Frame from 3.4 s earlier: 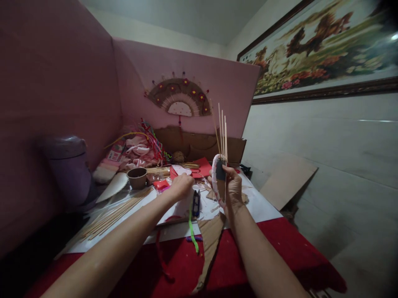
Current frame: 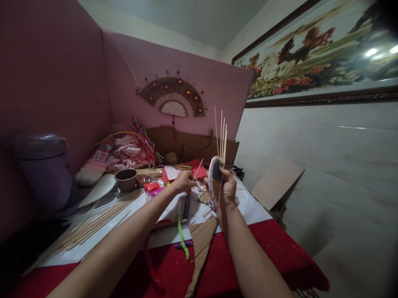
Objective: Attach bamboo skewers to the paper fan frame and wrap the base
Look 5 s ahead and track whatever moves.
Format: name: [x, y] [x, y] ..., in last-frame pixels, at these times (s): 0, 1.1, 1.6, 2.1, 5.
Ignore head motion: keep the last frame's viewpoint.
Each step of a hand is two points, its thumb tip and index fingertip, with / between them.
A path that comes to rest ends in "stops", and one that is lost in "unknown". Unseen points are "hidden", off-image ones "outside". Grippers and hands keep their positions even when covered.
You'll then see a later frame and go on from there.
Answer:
short bamboo skewer: [198, 170] [190, 182] hidden hidden hidden
left hand: [195, 184]/[194, 182] [185, 192]/[185, 194] unknown

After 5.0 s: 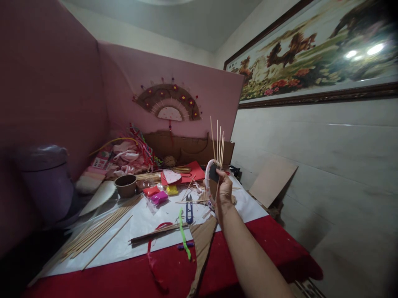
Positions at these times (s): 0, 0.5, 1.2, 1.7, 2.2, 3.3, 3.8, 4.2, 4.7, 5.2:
pink-edged cardboard fan frame with skewers: [212, 180] [214, 178] [198, 188] [178, 203] [175, 210] [172, 214] [171, 216] [171, 215] [179, 198] [175, 195]
right hand: [217, 170]/[214, 163] [219, 170]/[216, 164] [201, 175]/[199, 172] [178, 192]/[175, 188] [174, 198]/[171, 194] [170, 204]/[167, 199] [169, 208]/[166, 202] [170, 205]/[166, 198] [184, 185]/[185, 183] [180, 188]/[182, 191]

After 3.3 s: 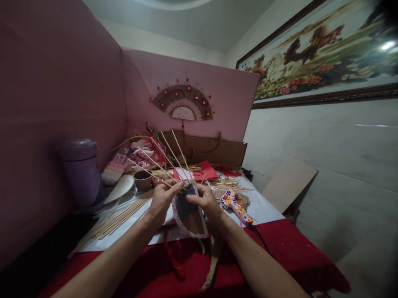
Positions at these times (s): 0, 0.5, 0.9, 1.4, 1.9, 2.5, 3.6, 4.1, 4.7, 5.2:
pink-edged cardboard fan frame with skewers: [188, 207] [187, 209] [187, 208] [195, 192] [190, 189] [189, 191] [193, 190] [190, 191] [186, 198] [186, 198]
left hand: [184, 182]/[185, 186] [183, 181]/[186, 187] [182, 181]/[184, 183] [185, 182]/[188, 189] [189, 188]/[189, 190] [159, 179]/[162, 181] [170, 186]/[171, 187] [172, 182]/[171, 190] [182, 183]/[182, 186] [181, 186]/[185, 185]
right hand: [186, 197]/[183, 192] [185, 200]/[182, 196] [186, 198]/[182, 192] [199, 180]/[200, 179] [195, 183]/[196, 186] [194, 185]/[198, 190] [198, 183]/[203, 189] [196, 185]/[199, 190] [189, 191]/[191, 194] [189, 192]/[190, 194]

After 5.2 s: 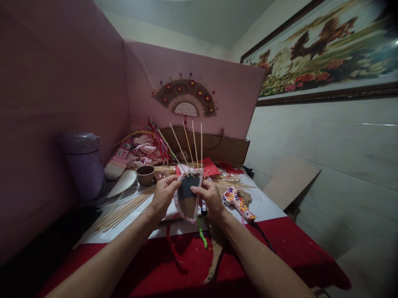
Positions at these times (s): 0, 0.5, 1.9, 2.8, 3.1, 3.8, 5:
left hand: [183, 182]/[187, 180] [184, 179]/[186, 181] [183, 181]/[183, 189] [181, 182]/[182, 190] [179, 182]/[180, 192] [178, 182]/[181, 189] [184, 181]/[184, 185]

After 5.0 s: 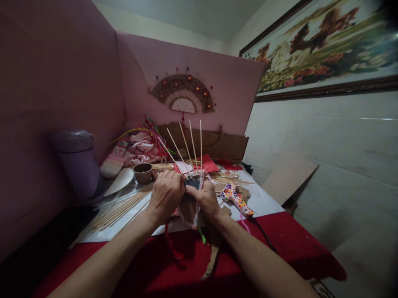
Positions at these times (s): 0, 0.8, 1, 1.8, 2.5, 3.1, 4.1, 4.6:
pink-edged cardboard fan frame with skewers: [191, 194] [193, 191] [193, 193] [193, 192] [194, 191] [194, 192] [193, 193] [199, 189]
right hand: [186, 187]/[187, 191] [191, 181]/[189, 182] [189, 183]/[189, 186] [188, 185]/[186, 183] [193, 180]/[193, 184] [189, 184]/[188, 184] [189, 184]/[188, 186] [200, 177]/[204, 185]

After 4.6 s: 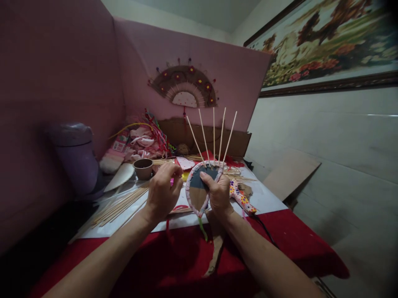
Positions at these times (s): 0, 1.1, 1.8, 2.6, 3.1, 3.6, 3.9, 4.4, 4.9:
pink-edged cardboard fan frame with skewers: [201, 185] [197, 189] [196, 192] [200, 186] [199, 187] [198, 188] [197, 189] [206, 180] [199, 187]
left hand: [178, 175]/[183, 177] [187, 176]/[189, 179] [183, 179]/[185, 180] [179, 170]/[181, 177] [183, 178]/[187, 180] [186, 176]/[188, 179] [185, 176]/[188, 180] [187, 184]/[190, 187] [179, 175]/[180, 176]
right hand: [202, 173]/[206, 181] [193, 182]/[192, 178] [192, 180]/[191, 184] [202, 173]/[207, 182] [197, 176]/[197, 180] [194, 180]/[192, 178] [193, 183]/[192, 175] [204, 172]/[205, 179] [199, 175]/[201, 182]

